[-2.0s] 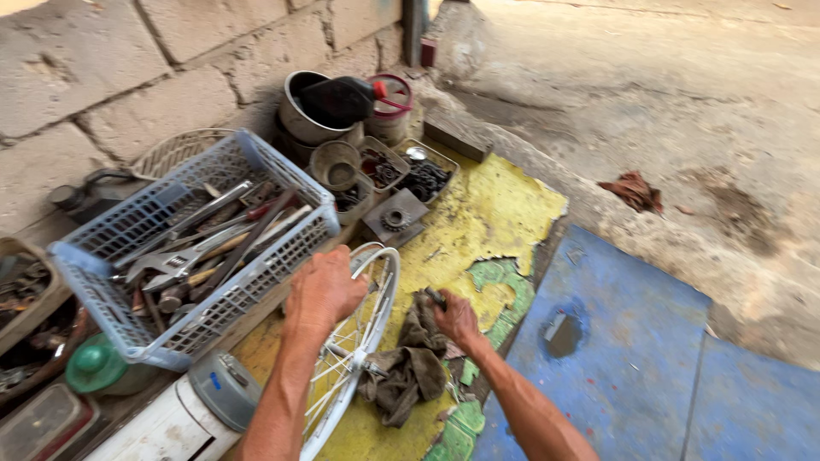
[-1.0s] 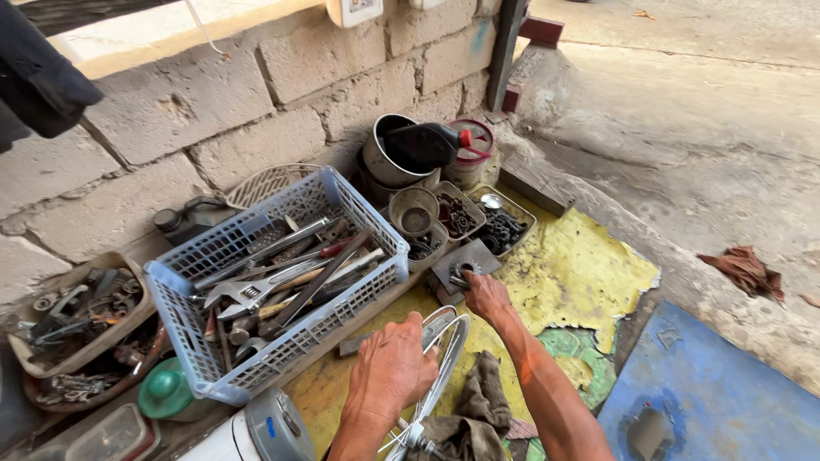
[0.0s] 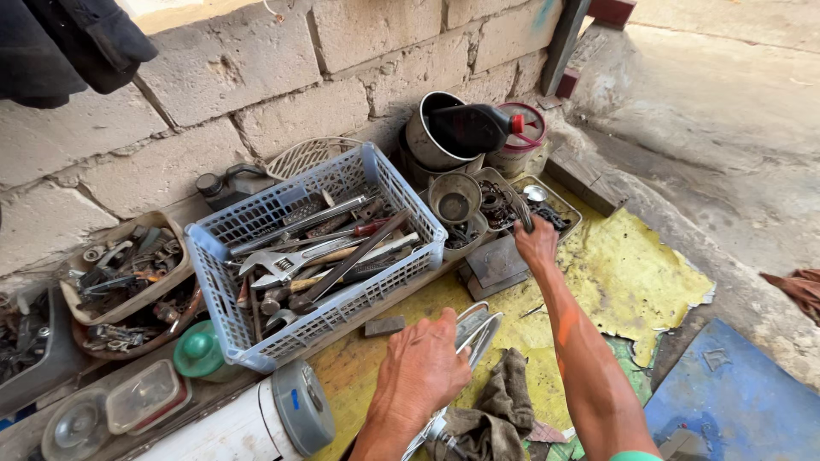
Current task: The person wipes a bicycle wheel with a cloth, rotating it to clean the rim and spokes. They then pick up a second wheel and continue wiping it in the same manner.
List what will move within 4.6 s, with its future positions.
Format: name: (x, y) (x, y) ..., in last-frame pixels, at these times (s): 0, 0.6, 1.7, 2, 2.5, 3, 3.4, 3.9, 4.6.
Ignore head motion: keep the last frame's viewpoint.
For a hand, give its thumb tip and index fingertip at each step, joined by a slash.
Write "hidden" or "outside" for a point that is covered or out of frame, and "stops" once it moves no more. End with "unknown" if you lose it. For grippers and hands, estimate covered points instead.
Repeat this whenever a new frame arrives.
white spoked bicycle wheel: (442, 391) (429, 415) outside outside hidden hidden hidden hidden hidden
dirty brown cloth: (493, 416) (493, 416) outside (442, 444) (227, 277) (232, 301) (232, 301) (232, 301) hidden
dark-handled wire brush: (523, 214) (511, 330) (532, 445) (406, 383) outside hidden hidden hidden hidden
left hand: (465, 355)/(446, 338) (455, 349)/(435, 331) outside outside unknown
right hand: (516, 217)/(521, 225) (500, 328)/(505, 335) (504, 451)/outside (363, 394)/(419, 414) outside unknown

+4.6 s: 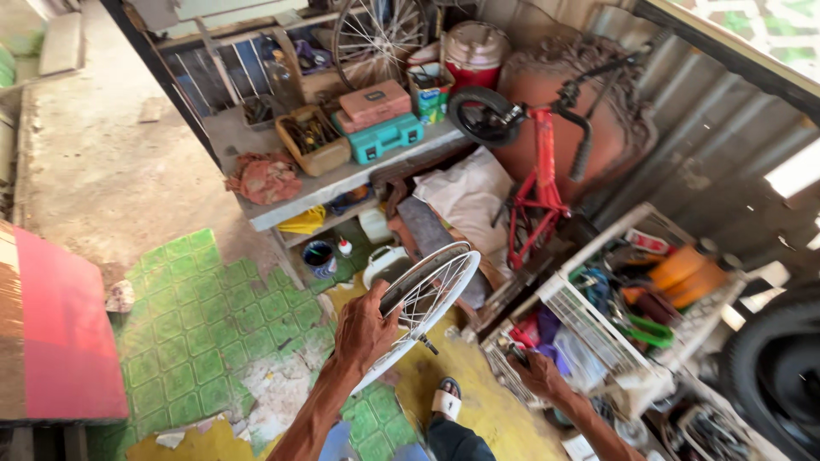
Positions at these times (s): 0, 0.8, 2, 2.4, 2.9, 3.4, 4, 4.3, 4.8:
white spoked bicycle wheel: (410, 314) (375, 142) (276, 61) (264, 40) (268, 20) outside (354, 13) (365, 25) (375, 39)
rusty chrome spoked bicycle wheel: (381, 41) (381, 41) (377, 29) (380, 34) (389, 41) outside (447, 67) (456, 89) (449, 87)
dark-handled wire brush: (519, 356) (478, 250) hidden hidden hidden outside outside (496, 12) (484, 17)
left hand: (400, 303)/(388, 296) (359, 114)/(351, 113) (234, 40)/(226, 29) (221, 18)/(216, 14) outside outside outside outside (375, 7)/outside
right hand: (507, 357)/(517, 363) (466, 247)/(477, 259) outside/(372, 10) outside/(369, 11) outside outside outside/(461, 9) (480, 22)/(479, 32) (469, 26)/(466, 35)

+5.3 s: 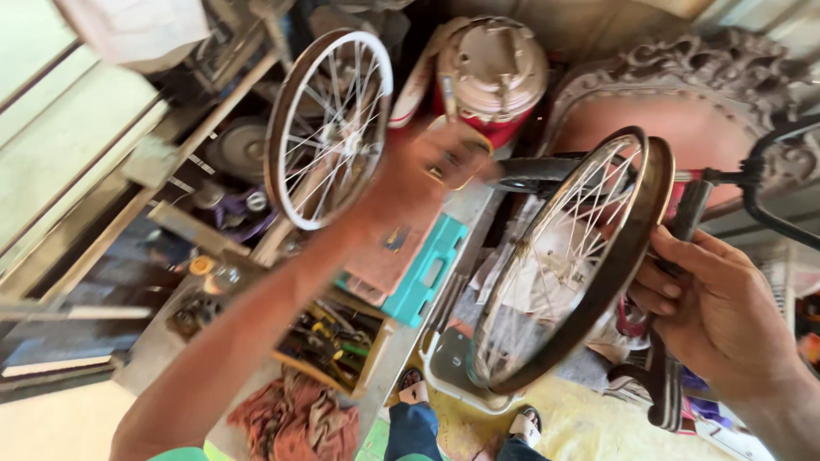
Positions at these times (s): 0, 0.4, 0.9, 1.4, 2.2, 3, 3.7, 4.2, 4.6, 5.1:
rusty chrome spoked bicycle wheel: (573, 262) (530, 232) (479, 239) (491, 244) (787, 437) outside outside outside outside outside
dark-handled wire brush: (685, 218) (600, 215) (408, 402) hidden hidden hidden hidden hidden hidden hidden
left hand: (481, 169)/(483, 151) (525, 291)/(507, 236) (486, 236)/(470, 194) (480, 249)/(455, 194) (756, 450)/(748, 388) outside outside outside outside outside
right hand: (664, 234)/(646, 232) (579, 221)/(576, 217) (407, 423)/(417, 419) (385, 380)/(382, 351) (643, 387)/(632, 371) outside outside outside outside outside

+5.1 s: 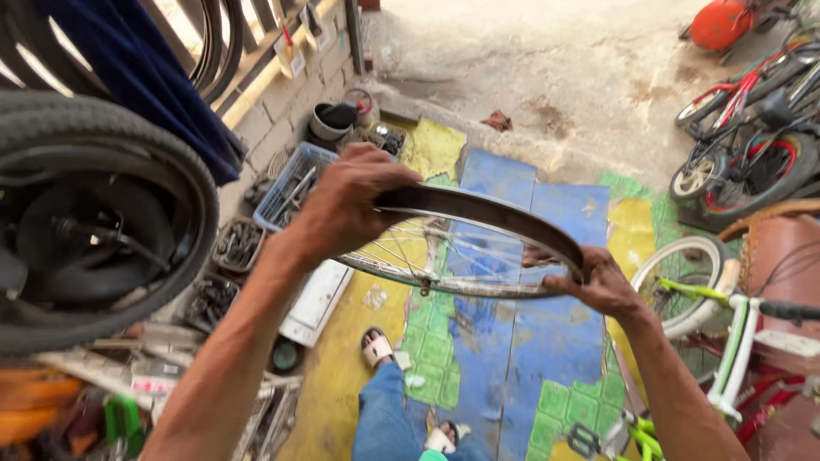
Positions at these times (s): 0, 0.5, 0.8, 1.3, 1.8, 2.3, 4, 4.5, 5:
rusty chrome spoked bicycle wheel: (455, 243) (418, 161) (401, 152) (380, 123) (363, 131) (378, 178) (363, 208) (363, 206) (364, 202)
dirty brown cloth: (309, 213) (309, 213) (309, 213) (309, 213) (309, 213) (309, 213) (307, 220) (353, 198) (396, 177)
left hand: (420, 214)/(421, 190) (386, 113)/(387, 72) (402, 129)/(382, 137) (386, 145)/(375, 145) (365, 144)/(356, 145) (375, 185)/(370, 188) (357, 204)/(354, 205) (359, 195)/(353, 196) (360, 191)/(354, 194)
right hand: (546, 283)/(536, 254) (445, 187)/(447, 185) (405, 172)/(413, 155) (408, 184)/(404, 162) (441, 201)/(440, 198) (443, 244)/(442, 241) (314, 204)/(314, 198) unknown

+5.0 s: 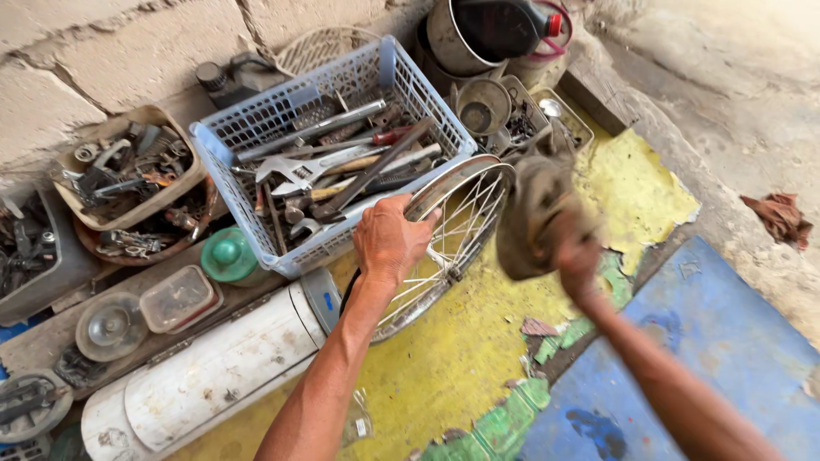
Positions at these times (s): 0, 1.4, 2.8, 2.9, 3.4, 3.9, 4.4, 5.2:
rusty chrome spoked bicycle wheel: (433, 246) (468, 236) (461, 233) (461, 235) (470, 243) (471, 248) (467, 248) (472, 256)
dirty brown cloth: (538, 218) (517, 234) (518, 232) (520, 232) (535, 222) (533, 221) (535, 228) (547, 229)
left hand: (439, 214)/(422, 212) (472, 214)/(458, 216) (458, 216)/(440, 221) (458, 219)/(438, 224) (467, 226)/(455, 232) (472, 229)/(460, 231) (464, 231)/(453, 234) (469, 237)/(458, 243)
right hand: (561, 225)/(558, 213) (448, 310)/(447, 292) (449, 307)/(450, 289) (453, 303)/(454, 284) (480, 284)/(475, 275) (485, 288)/(480, 284) (499, 278)/(493, 273) (541, 259)/(533, 250)

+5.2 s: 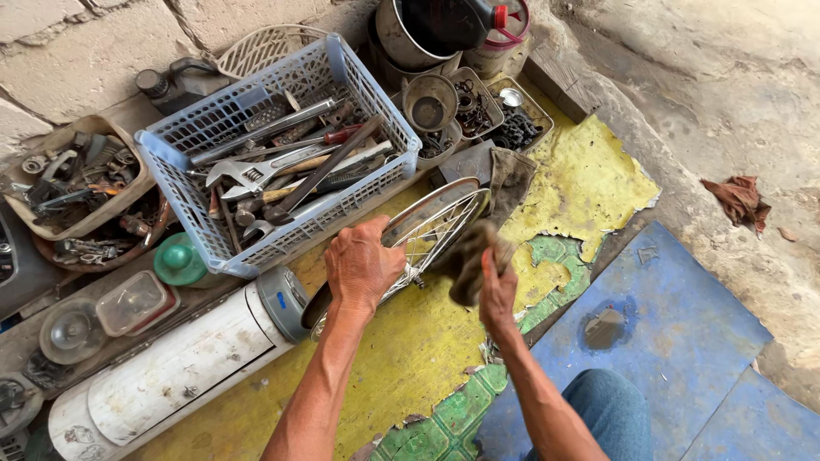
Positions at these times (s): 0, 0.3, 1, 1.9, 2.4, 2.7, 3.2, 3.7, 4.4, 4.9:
rusty chrome spoked bicycle wheel: (404, 256) (402, 254) (394, 244) (375, 246) (385, 258) (391, 260) (390, 262) (394, 262) (396, 261) (402, 247)
dirty brown cloth: (491, 224) (495, 194) (489, 226) (456, 260) (452, 262) (456, 264) (456, 265) (454, 254) (449, 272) (456, 259)
left hand: (400, 238)/(390, 244) (401, 237)/(393, 241) (388, 227)/(377, 231) (360, 237)/(344, 236) (375, 259)/(362, 261) (379, 268)/(369, 269) (372, 266)/(363, 272) (381, 261)/(364, 267) (382, 246)/(367, 229) (379, 248)/(378, 242)
right hand: (485, 254)/(480, 244) (463, 228)/(461, 211) (447, 272)/(444, 254) (419, 316)/(425, 302) (366, 351)/(356, 329) (359, 342)/(363, 331) (368, 354)/(356, 342) (383, 314)/(380, 315) (371, 307)/(366, 299) (325, 309)/(323, 300)

